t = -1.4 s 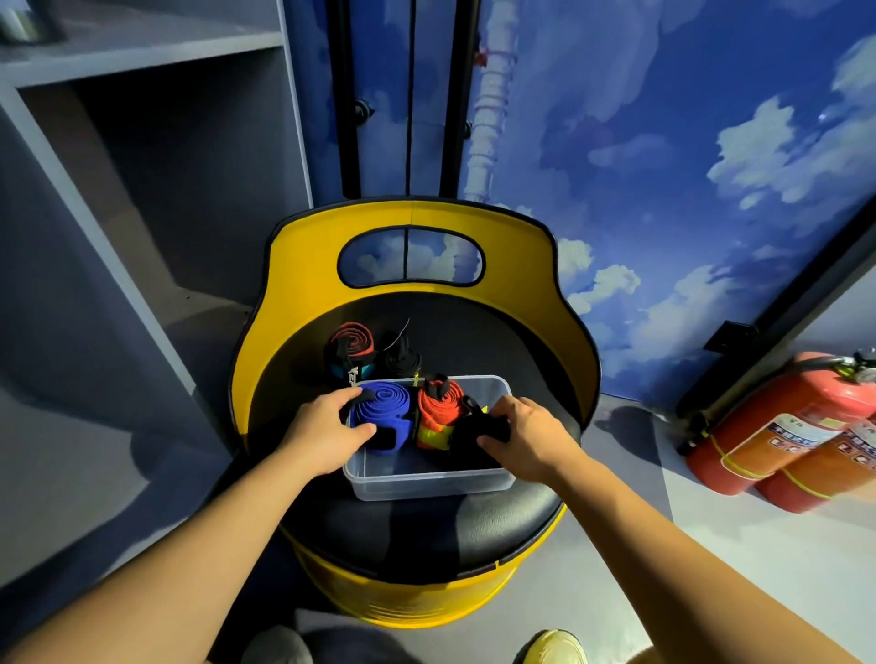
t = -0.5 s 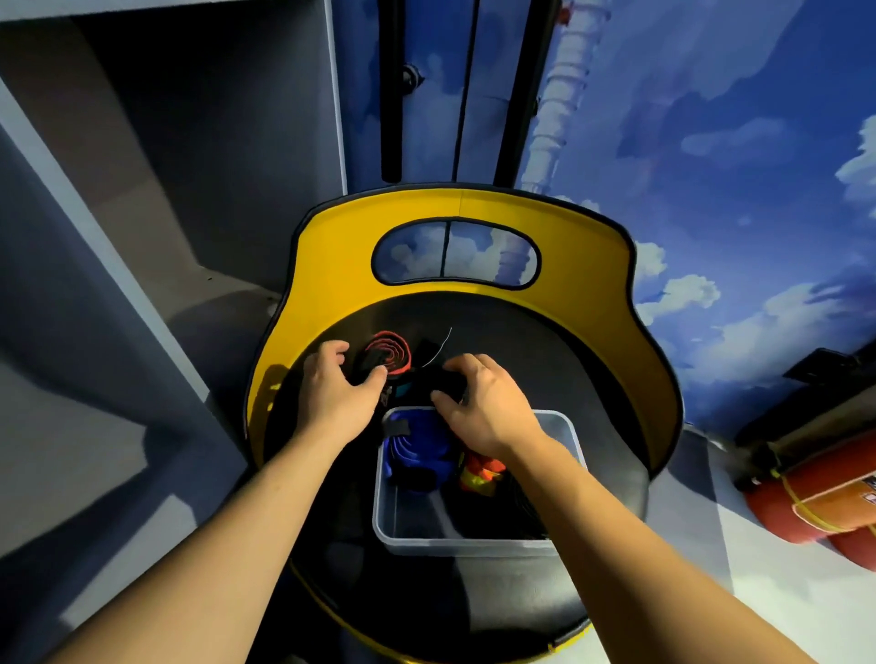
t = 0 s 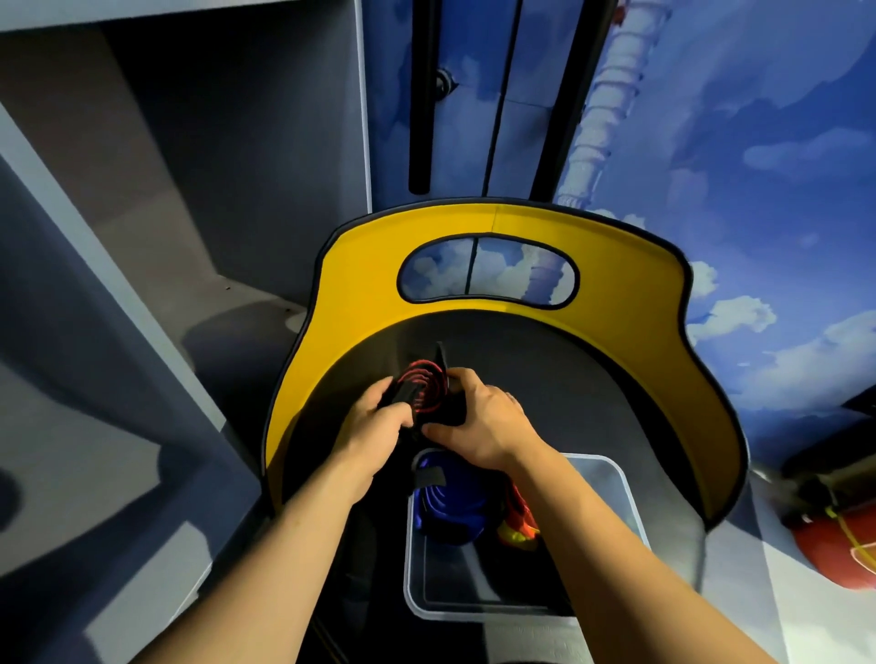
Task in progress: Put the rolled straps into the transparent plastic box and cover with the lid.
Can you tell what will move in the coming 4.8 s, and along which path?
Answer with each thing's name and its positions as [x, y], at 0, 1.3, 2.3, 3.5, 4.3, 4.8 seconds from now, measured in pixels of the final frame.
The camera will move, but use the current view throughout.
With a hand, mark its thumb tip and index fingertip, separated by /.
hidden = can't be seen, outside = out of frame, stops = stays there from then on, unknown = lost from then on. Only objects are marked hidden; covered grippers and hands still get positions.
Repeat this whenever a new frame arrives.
red-and-black rolled strap: [420, 387] [507, 444] [524, 513] [488, 565] [471, 557] [453, 561]
blue rolled strap: [450, 496] [450, 496] hidden [454, 467] [450, 473] [454, 479]
left hand: [413, 415]/[397, 376] [474, 432]/[486, 411] [465, 449]/[505, 476] [429, 508]/[455, 460] [440, 505]/[453, 455] [449, 499]/[456, 455]
right hand: [422, 421]/[448, 373] [513, 524]/[552, 435] [525, 592]/[531, 466] [492, 637]/[491, 518] [474, 617]/[476, 510] [463, 599]/[470, 521]

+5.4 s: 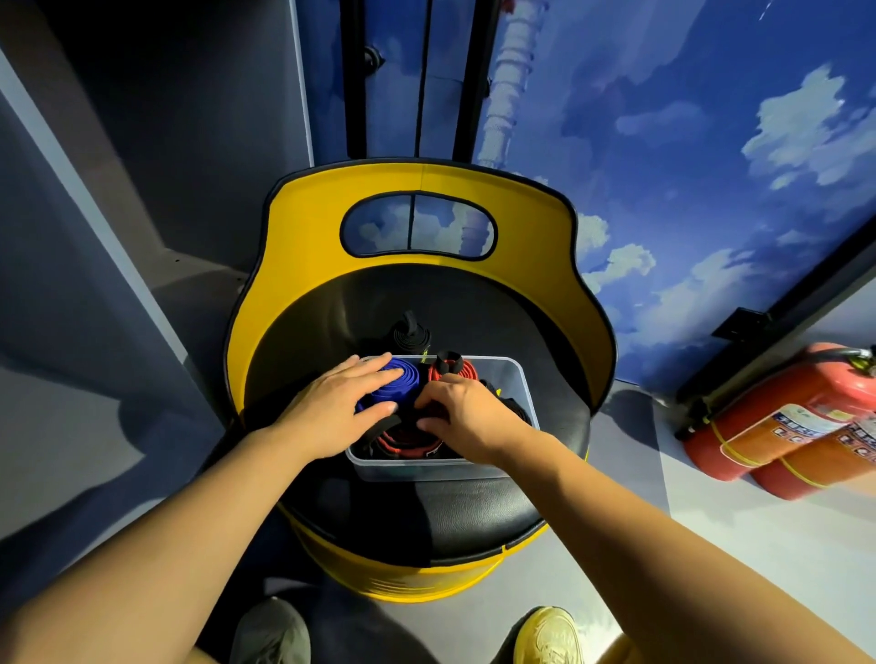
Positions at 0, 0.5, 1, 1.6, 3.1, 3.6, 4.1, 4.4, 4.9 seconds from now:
black rolled strap with loop: [409, 337] [409, 337] [409, 337] [410, 329] [523, 340] [521, 344] [520, 345] [521, 346] [519, 357]
orange-red rolled strap with yellow label: [453, 370] [453, 370] [453, 370] [453, 370] [453, 370] [450, 406] stops
left hand: [394, 402]/[401, 359] [394, 399]/[404, 360] [404, 331]/[393, 314] [396, 336]/[386, 321] [490, 350]/[501, 319] [500, 382]/[478, 382] [483, 383]/[469, 369] [485, 375]/[479, 376] [473, 378]/[468, 383]
right hand: [420, 422]/[418, 403] [417, 419]/[416, 399] [439, 338]/[441, 320] [414, 337]/[416, 329] [509, 365]/[524, 319] [508, 365]/[525, 324] [507, 363]/[526, 323] [509, 364]/[526, 326] [517, 381]/[524, 339]

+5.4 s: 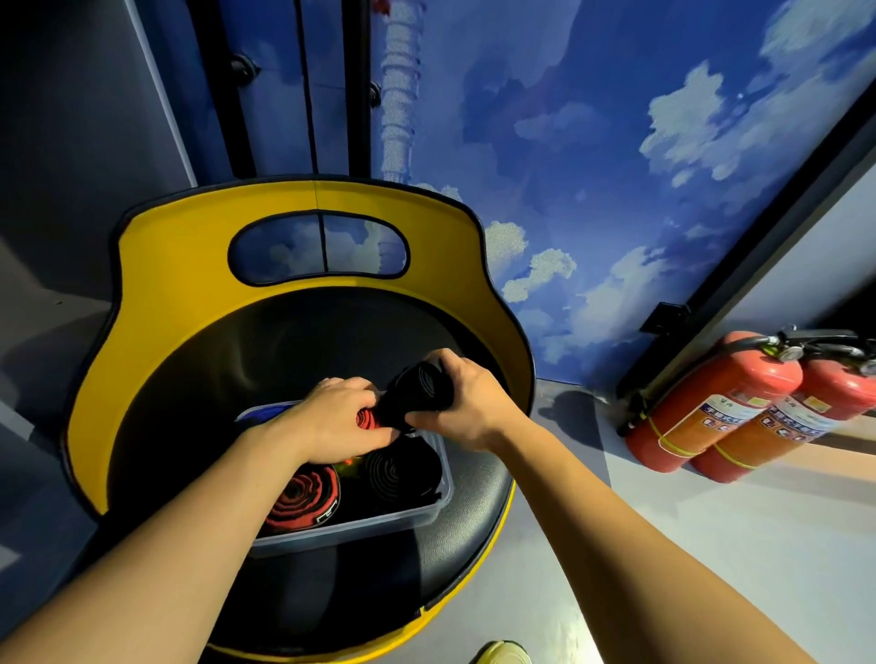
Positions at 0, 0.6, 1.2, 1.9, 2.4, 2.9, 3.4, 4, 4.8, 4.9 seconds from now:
black rolled strap with loop: [415, 393] [399, 399] [396, 405] [389, 426] hidden hidden hidden hidden hidden hidden
orange-red rolled strap with yellow label: [365, 423] [361, 416] [356, 421] [342, 431] [312, 449] stops
left hand: [399, 432]/[387, 422] [402, 437]/[377, 414] [382, 434]/[371, 406] [378, 434]/[368, 378] [343, 460]/[330, 399] [345, 451]/[335, 397] [326, 449]/[315, 396] [333, 444]/[328, 398] [321, 448]/[282, 401] [321, 449]/[282, 400]
right hand: [407, 418]/[421, 369] [403, 429]/[415, 383] [396, 412]/[406, 385] [383, 421]/[408, 386] [364, 446]/[390, 394] [368, 435]/[392, 393] [337, 445]/[345, 397] [348, 440]/[351, 399] [356, 440]/[375, 391] [355, 444]/[374, 392]

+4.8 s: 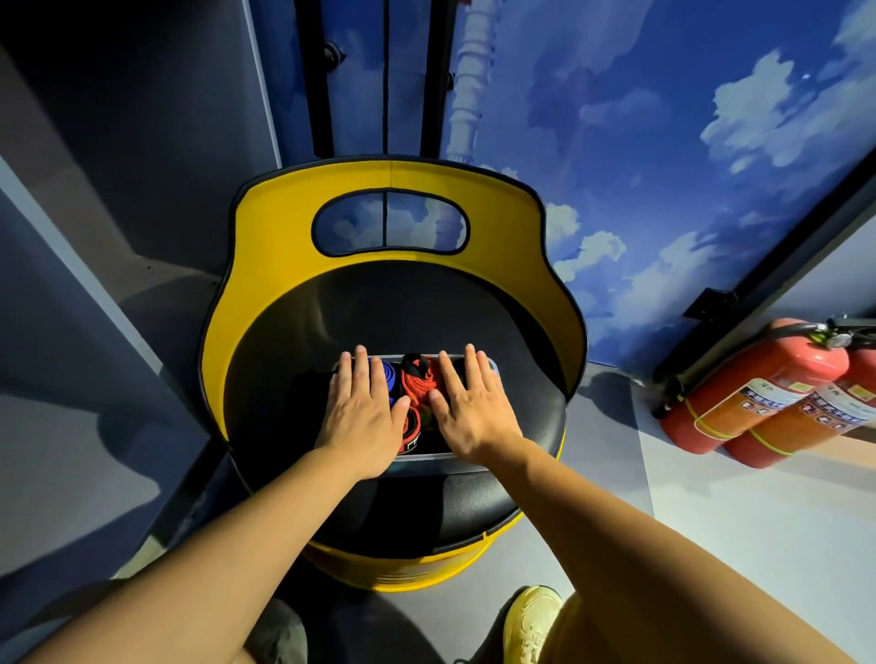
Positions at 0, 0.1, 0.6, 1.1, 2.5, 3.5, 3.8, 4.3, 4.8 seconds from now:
transparent plastic box: [418, 418] [418, 418] [418, 422] [414, 392] [412, 376] stops
left hand: [404, 393]/[370, 352] [405, 393]/[370, 351] [337, 387]/[332, 393] [320, 368]/[351, 374] [77, 208]/[2, 77] outside outside unknown
right hand: [433, 388]/[447, 349] [433, 391]/[447, 349] [499, 401]/[498, 403] [487, 373]/[481, 378] [210, 231]/[267, 87] outside outside unknown

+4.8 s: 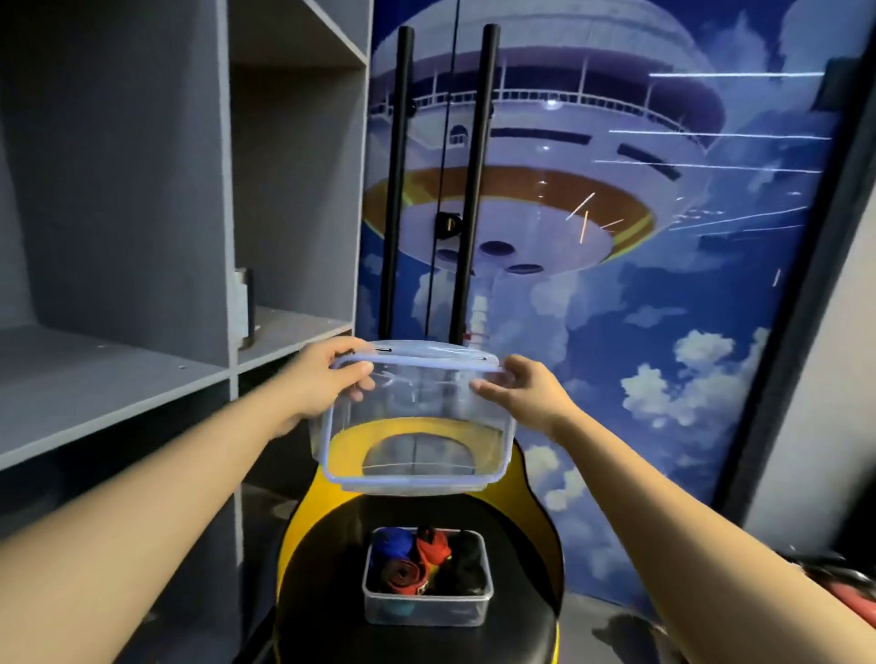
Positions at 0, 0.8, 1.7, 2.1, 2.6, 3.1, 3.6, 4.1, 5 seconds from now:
clear lid with blue rim: [418, 418] [447, 491] [431, 548] [431, 559] [430, 549] [428, 558] [422, 540] [422, 542] [425, 550]
left hand: [365, 366]/[377, 356] [387, 484]/[388, 477] [376, 540]/[373, 542] [374, 548]/[373, 552] [374, 538]/[374, 541] [370, 545]/[368, 545] [365, 532]/[361, 528] [366, 537]/[365, 531] [370, 537]/[367, 541]
right hand: [470, 383]/[496, 387] [509, 470]/[503, 476] [487, 542]/[491, 542] [489, 551]/[499, 546] [487, 543]/[500, 536] [486, 547]/[498, 542] [478, 532]/[490, 526] [479, 533]/[490, 528] [483, 543]/[495, 538]

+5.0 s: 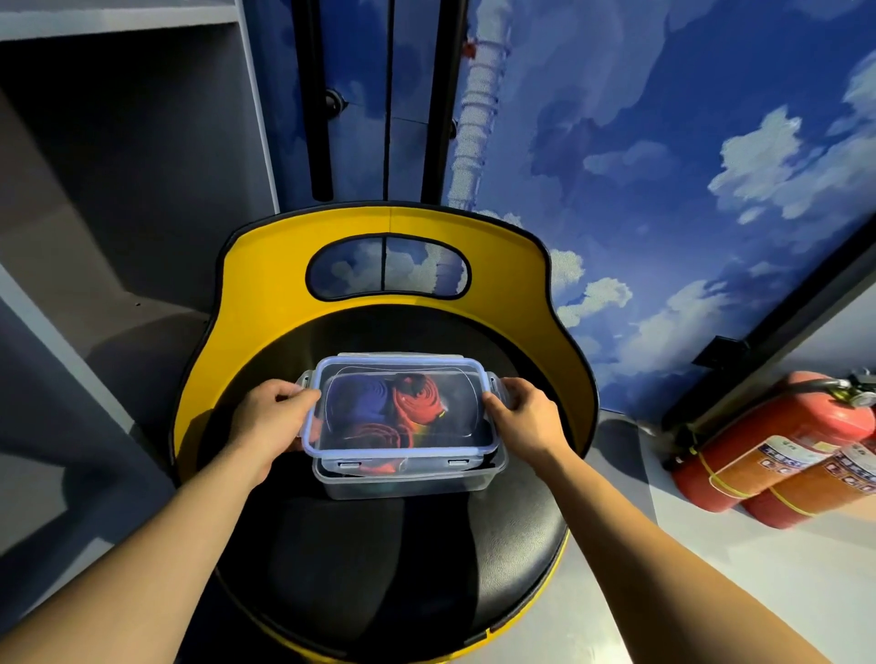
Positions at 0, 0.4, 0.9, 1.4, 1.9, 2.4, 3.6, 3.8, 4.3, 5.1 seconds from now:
clear lid with blue rim: [401, 409] [407, 419] stops
left hand: [314, 390]/[310, 394] [323, 400]/[314, 390] [319, 398]/[326, 370] [352, 395]/[343, 369] [375, 412]/[354, 364] [387, 427]/[397, 393] [387, 492]/[387, 405] [384, 488]/[383, 405] [333, 402]/[311, 388] [322, 381]/[310, 389]
right hand: [487, 392]/[501, 380] [491, 399]/[505, 380] [491, 403]/[491, 378] [467, 401]/[472, 394] [443, 411]/[458, 369] [441, 418]/[453, 385] [443, 484]/[449, 401] [443, 483]/[454, 407] [475, 413]/[496, 388] [490, 401]/[470, 396]

